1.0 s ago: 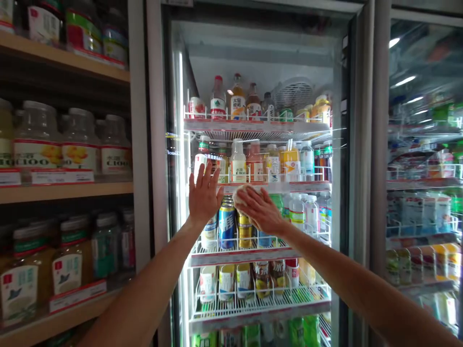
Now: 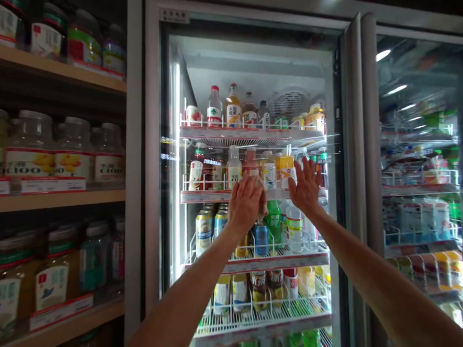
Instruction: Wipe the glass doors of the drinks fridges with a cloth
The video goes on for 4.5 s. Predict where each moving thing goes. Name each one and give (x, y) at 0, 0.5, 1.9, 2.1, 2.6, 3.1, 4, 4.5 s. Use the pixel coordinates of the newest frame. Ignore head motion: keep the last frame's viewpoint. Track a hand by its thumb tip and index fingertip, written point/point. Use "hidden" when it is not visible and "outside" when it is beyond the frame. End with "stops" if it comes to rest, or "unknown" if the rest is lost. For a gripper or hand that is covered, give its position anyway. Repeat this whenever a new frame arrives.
small pale wiping cloth: (258, 196) (248, 185) (216, 200) (184, 179) (218, 184) (264, 203) (303, 160) (278, 190)
left hand: (255, 199)/(258, 187) (249, 191)/(252, 174) (216, 206)/(222, 190) (199, 194)/(199, 177) (225, 196)/(228, 178) (260, 210)/(270, 197) (311, 182)/(315, 168) (276, 201)/(285, 187)
right hand: (292, 179)/(298, 161) (294, 181)/(295, 166) (293, 186)/(296, 168) (294, 186)/(296, 168) (293, 185)/(296, 169) (294, 186)/(297, 169) (347, 178)/(347, 160) (314, 180)/(314, 163)

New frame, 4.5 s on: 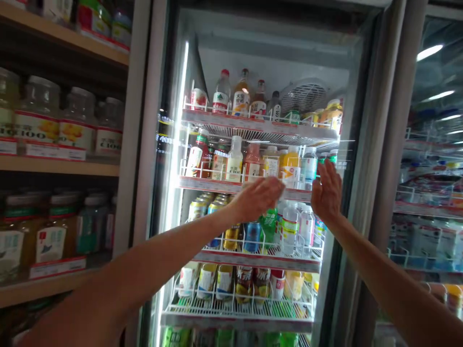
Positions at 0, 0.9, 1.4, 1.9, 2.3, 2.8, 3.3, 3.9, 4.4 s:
small pale wiping cloth: (272, 188) (186, 171) (203, 208) (195, 254) (194, 254) (192, 192) (232, 227) (227, 172) (292, 218)
left hand: (268, 199)/(281, 186) (196, 199)/(203, 182) (193, 224)/(206, 210) (185, 257)/(200, 247) (187, 261)/(201, 252) (200, 221)/(208, 206) (225, 227)/(239, 217) (236, 198)/(243, 181) (284, 224)/(299, 212)
right hand: (314, 183)/(317, 164) (268, 187)/(274, 170) unknown

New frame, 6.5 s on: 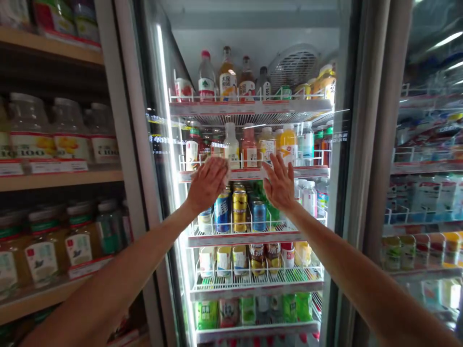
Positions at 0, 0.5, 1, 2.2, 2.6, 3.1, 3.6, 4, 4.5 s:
small pale wiping cloth: (219, 171) (214, 212) (189, 164) (169, 114) (192, 107) (241, 126) (230, 133) (192, 135) (177, 137)
left hand: (226, 192)/(235, 178) (206, 211)/(218, 204) (197, 184)/(201, 168) (185, 120)/(179, 104) (210, 120)/(207, 104) (234, 128)/(238, 111) (227, 143)/(232, 128) (197, 145)/(198, 129) (198, 156)/(196, 138)

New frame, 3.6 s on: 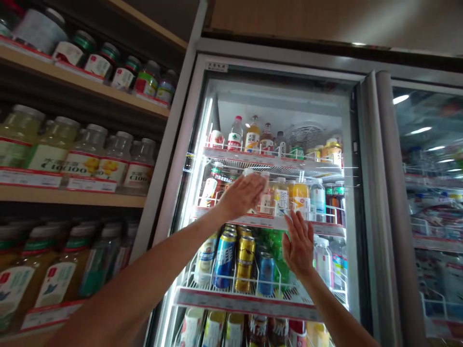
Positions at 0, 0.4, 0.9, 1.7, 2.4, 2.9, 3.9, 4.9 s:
small pale wiping cloth: (255, 181) (221, 178) (209, 178) (246, 243) (229, 253) (209, 258) (249, 213) (275, 195)
left hand: (252, 189)/(257, 177) (224, 187)/(227, 173) (223, 198)/(224, 181) (236, 245)/(248, 232) (222, 266)/(233, 249) (205, 274)/(218, 259) (252, 223)/(242, 201) (228, 209)/(220, 186)
right hand: (284, 233)/(285, 215) (284, 233)/(283, 216) (283, 233)/(283, 216) (283, 233)/(283, 216) (284, 233)/(283, 215) (284, 233)/(283, 215) (261, 233)/(259, 212) (275, 209)/(272, 196)

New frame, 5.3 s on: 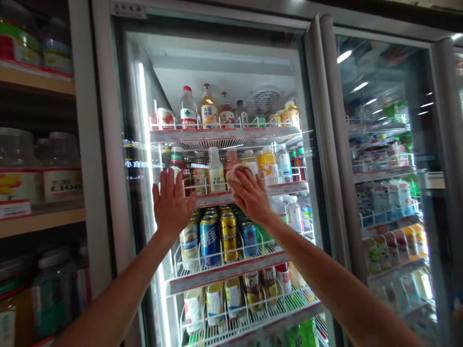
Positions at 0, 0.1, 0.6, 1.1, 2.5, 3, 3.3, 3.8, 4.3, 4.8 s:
small pale wiping cloth: (239, 176) (266, 164) (260, 146) (314, 158) (310, 211) (293, 212) (315, 225) (303, 228) (275, 230) (278, 245)
left hand: (197, 193)/(182, 172) (198, 193)/(182, 172) (198, 194)/(183, 173) (198, 195)/(184, 173) (211, 236)/(205, 216) unknown
right hand: (250, 187)/(243, 175) (263, 180)/(259, 167) (258, 161)/(254, 146) (297, 165)/(301, 151) (289, 223)/(296, 208) (279, 227)/(284, 212) (293, 236)/(297, 221) (285, 241)/(290, 226) (270, 246)/(269, 231) (279, 256)/(274, 242)

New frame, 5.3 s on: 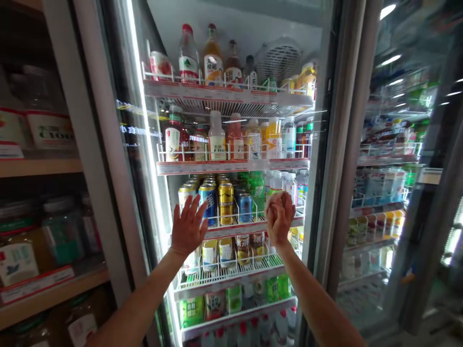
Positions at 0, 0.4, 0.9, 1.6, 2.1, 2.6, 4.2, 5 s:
small pale wiping cloth: (279, 203) (269, 214) (214, 242) (170, 239) (147, 210) (156, 139) hidden (287, 87)
left hand: (206, 219)/(207, 202) (210, 219)/(208, 201) (177, 248)/(171, 231) (146, 250)/(133, 232) (121, 242)/(104, 222) (129, 193)/(110, 168) (177, 168)/(163, 144) (166, 143)/(146, 119)
right hand: (270, 213)/(270, 204) (266, 222)/(272, 210) (226, 244)/(216, 234) (180, 244)/(161, 237) (155, 221)/(130, 215) (159, 172)/(139, 157) unknown

